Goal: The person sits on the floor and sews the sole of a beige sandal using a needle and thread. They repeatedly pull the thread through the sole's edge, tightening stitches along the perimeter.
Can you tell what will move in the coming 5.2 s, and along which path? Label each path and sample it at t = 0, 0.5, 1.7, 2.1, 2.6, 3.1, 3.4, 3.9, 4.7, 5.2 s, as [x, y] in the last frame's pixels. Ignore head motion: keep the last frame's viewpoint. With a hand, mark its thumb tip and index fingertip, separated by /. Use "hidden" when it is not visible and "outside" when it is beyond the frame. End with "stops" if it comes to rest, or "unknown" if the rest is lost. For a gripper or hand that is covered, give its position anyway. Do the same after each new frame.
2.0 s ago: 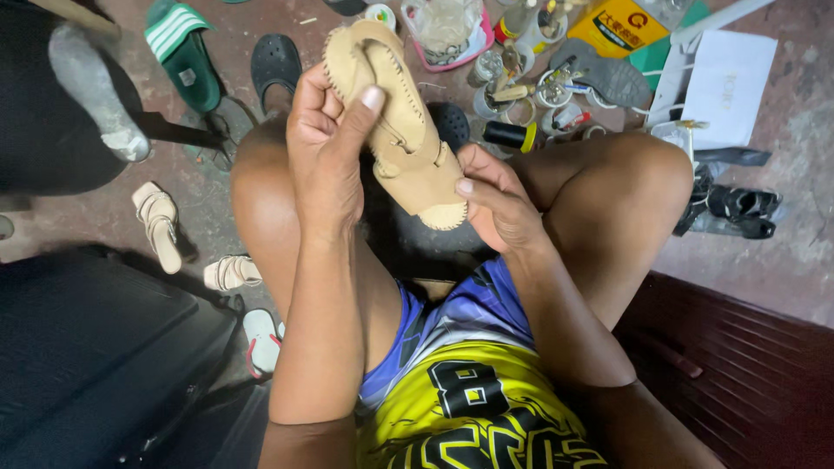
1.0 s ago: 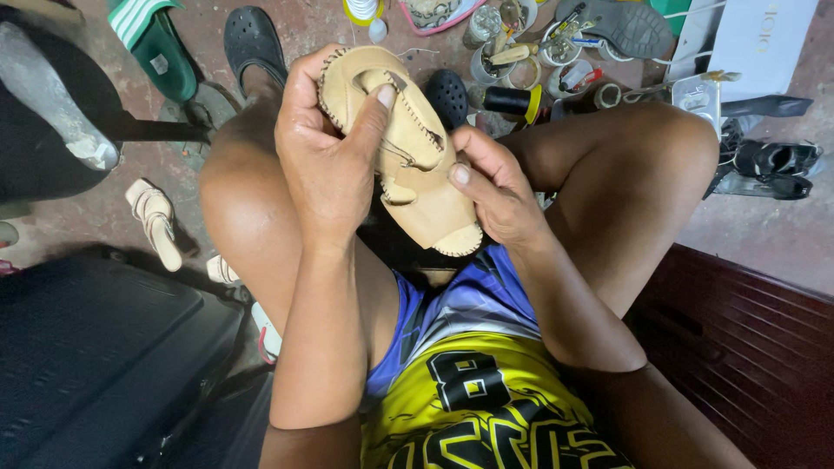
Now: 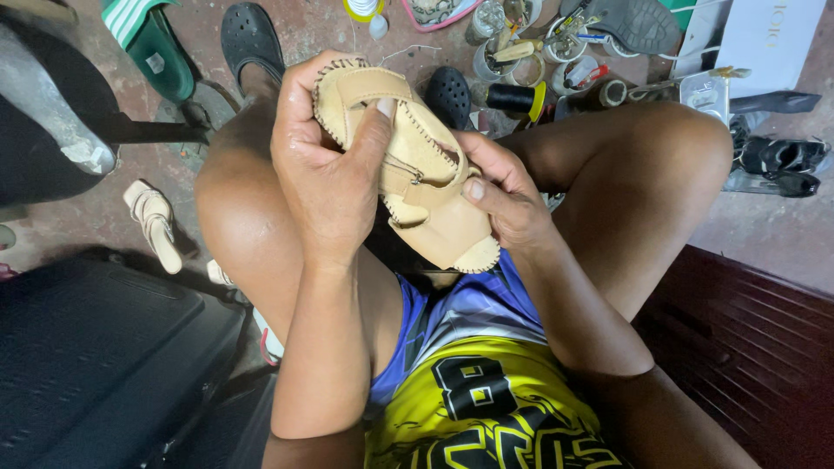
beige sandal with dark stitched sole: [413, 167] [411, 171] [423, 175] [424, 178] [450, 160] [479, 164] [489, 147] [497, 136] [515, 196] [498, 198]
left hand: [385, 105]/[353, 75] [376, 96]/[350, 67] [397, 100]/[376, 60] [399, 103]/[382, 58] [450, 121]/[444, 94] [481, 110]/[448, 57] [438, 123]/[428, 89] [486, 134]/[478, 117] [513, 155]/[507, 148] [487, 148]/[485, 153]
right hand: [471, 185]/[434, 141] [469, 188]/[433, 151] [468, 196]/[439, 155] [466, 201]/[434, 163] [471, 155]/[471, 133] [491, 156]/[499, 143] [496, 139]/[509, 126] [481, 146]/[499, 127] [524, 135]/[538, 128] [512, 136]/[523, 128]

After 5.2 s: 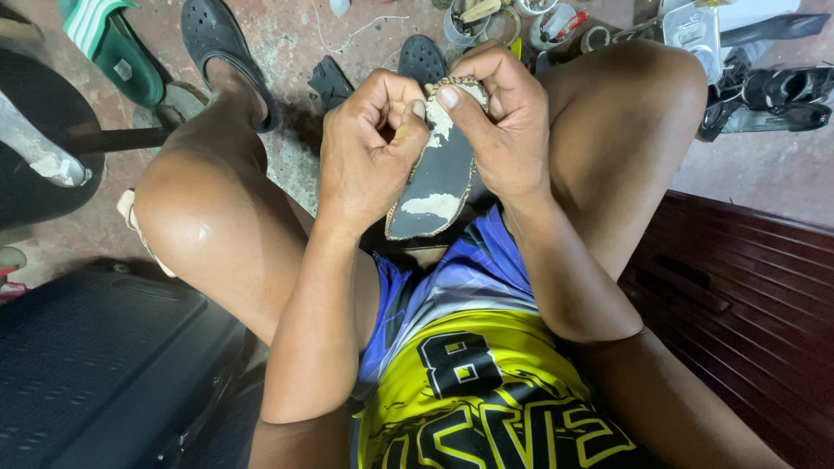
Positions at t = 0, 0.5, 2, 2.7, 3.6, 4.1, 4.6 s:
beige sandal with dark stitched sole: [439, 162] [439, 155] [456, 159] [460, 141] [282, 119] [261, 107] [322, 95]
left hand: [417, 109]/[416, 114] [417, 88]/[417, 100] [442, 119]/[432, 132] [374, 191]/[381, 195] [300, 179]/[297, 163] [322, 163]/[327, 155] [336, 178]/[328, 160]
right hand: [444, 93]/[455, 83] [456, 84]/[467, 77] [490, 58]/[493, 44] [566, 4]/outside [339, 150]/[338, 122] [352, 154]/[340, 150] [388, 163]/[384, 140]

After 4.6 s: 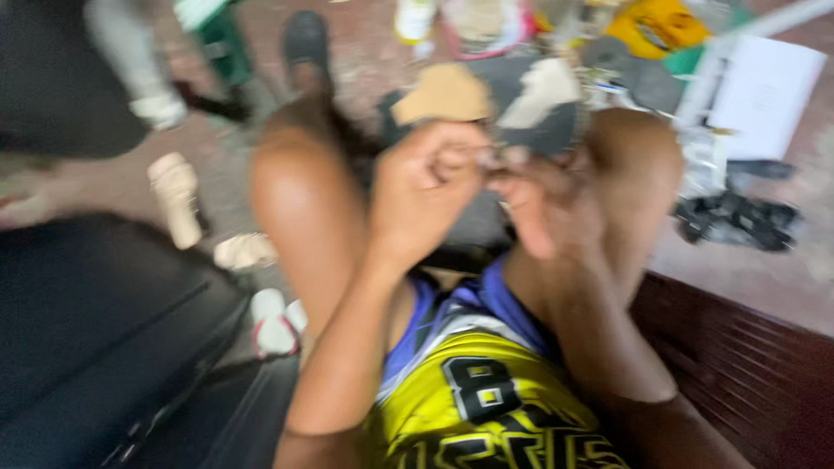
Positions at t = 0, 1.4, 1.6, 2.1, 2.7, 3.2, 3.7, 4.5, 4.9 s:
beige sandal with dark stitched sole: [493, 102] [504, 99] [502, 104] [504, 104] [502, 107] [503, 108] [496, 114] [561, 111] [539, 161]
left hand: [479, 168]/[484, 151] [486, 152]/[482, 144] [489, 147]/[484, 144] [485, 148]/[487, 144] [481, 149]/[489, 147] [487, 147]/[488, 150] [484, 148]/[481, 146] [549, 151]/[551, 130] [518, 142]/[516, 134]
right hand: [519, 168]/[520, 150] [509, 143]/[516, 117] [503, 142]/[514, 110] [504, 142]/[515, 115] [502, 144]/[513, 124] [505, 144]/[518, 117] [503, 152]/[514, 116] [572, 130]/[566, 91] [562, 133]/[568, 93]

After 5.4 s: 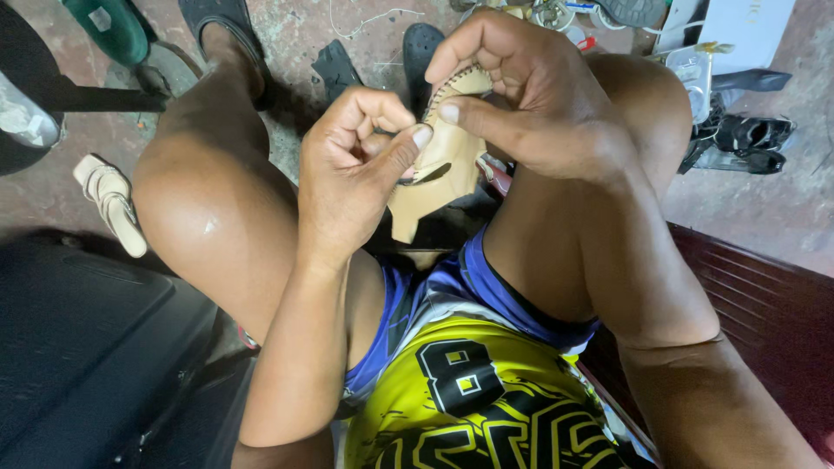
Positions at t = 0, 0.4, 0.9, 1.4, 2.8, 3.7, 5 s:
beige sandal with dark stitched sole: [440, 150] [445, 146] [448, 166] [433, 161] [387, 106] [425, 119] [419, 124]
left hand: [424, 127]/[410, 119] [422, 124]/[425, 125] [402, 114]/[423, 122] [422, 142]/[425, 134] [410, 126]/[389, 91] [418, 137]/[399, 94] [404, 124]/[393, 94]
right hand: [442, 114]/[441, 81] [448, 128]/[440, 96] [450, 129]/[455, 116] [445, 132]/[452, 117] [418, 109]/[422, 105] [429, 99]/[435, 112] [417, 101]/[419, 108]

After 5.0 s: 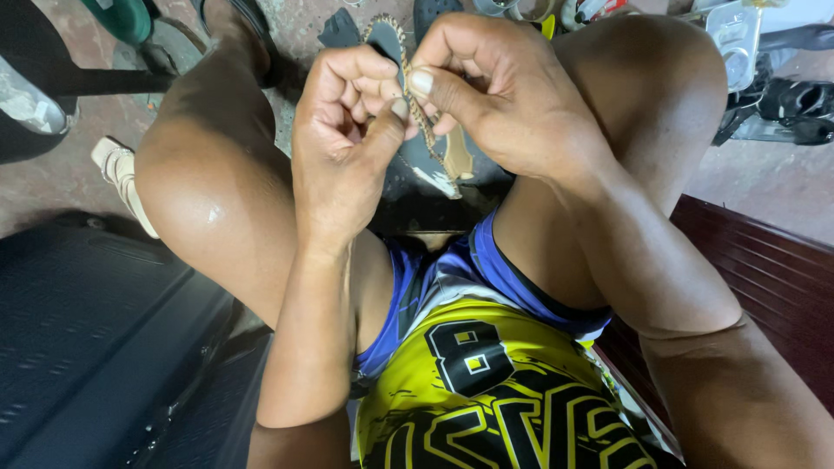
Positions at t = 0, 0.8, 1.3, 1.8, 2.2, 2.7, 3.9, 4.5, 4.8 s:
beige sandal with dark stitched sole: [417, 107] [413, 89] [397, 88] [420, 106] [406, 86] [391, 73] [398, 77] [404, 92] [406, 89]
left hand: [402, 106]/[388, 74] [401, 84]/[385, 43] [396, 101]/[373, 61] [419, 92]/[397, 65] [394, 90]/[389, 62] [399, 95]/[392, 78] [399, 101]/[387, 103] [400, 101]/[390, 87] [406, 108]/[391, 89]
right hand: [414, 81]/[417, 89] [430, 88]/[425, 86] [420, 100]/[417, 91] [433, 69]/[428, 72] [439, 50]/[435, 65] [422, 70]/[421, 50] [409, 81]/[415, 55] [414, 71]/[421, 38] [417, 65]/[427, 37]

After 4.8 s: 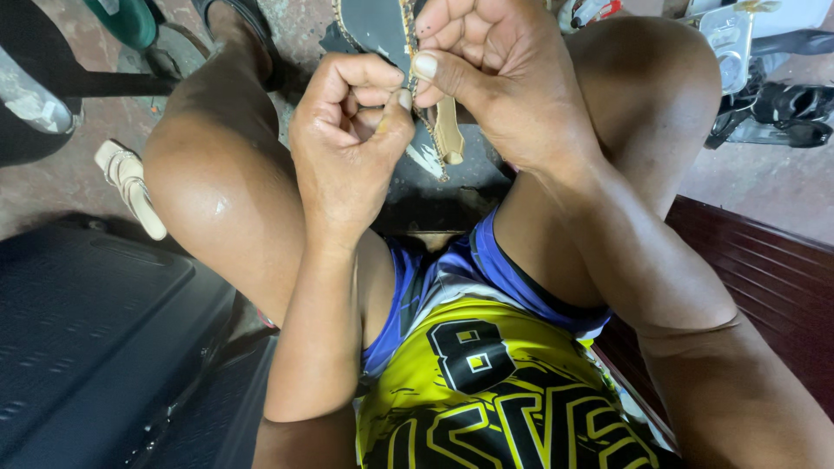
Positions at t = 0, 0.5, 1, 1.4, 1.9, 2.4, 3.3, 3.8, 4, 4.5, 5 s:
beige sandal with dark stitched sole: [407, 83] [405, 78] [403, 77] [396, 76] [400, 62] [407, 57] [410, 80] [389, 130] [373, 131] [356, 128] [389, 108]
left hand: [406, 102]/[392, 83] [393, 94]/[392, 65] [411, 97]/[390, 79] [399, 94]/[382, 70] [401, 80]/[389, 67] [408, 80]/[388, 70] [404, 97]/[382, 109] [387, 115]/[357, 102] [376, 119]/[340, 96] [362, 130]/[327, 113] [388, 111]/[364, 88]
right hand: [417, 59]/[426, 32] [423, 48]/[431, 22] [415, 60]/[429, 39] [417, 75]/[426, 26] [424, 80]/[434, 15] [430, 79]/[455, 46] [426, 95]/[454, 65] [406, 126]/[418, 94] [400, 114]/[403, 96] [396, 118]/[403, 108] [416, 102]/[437, 84]

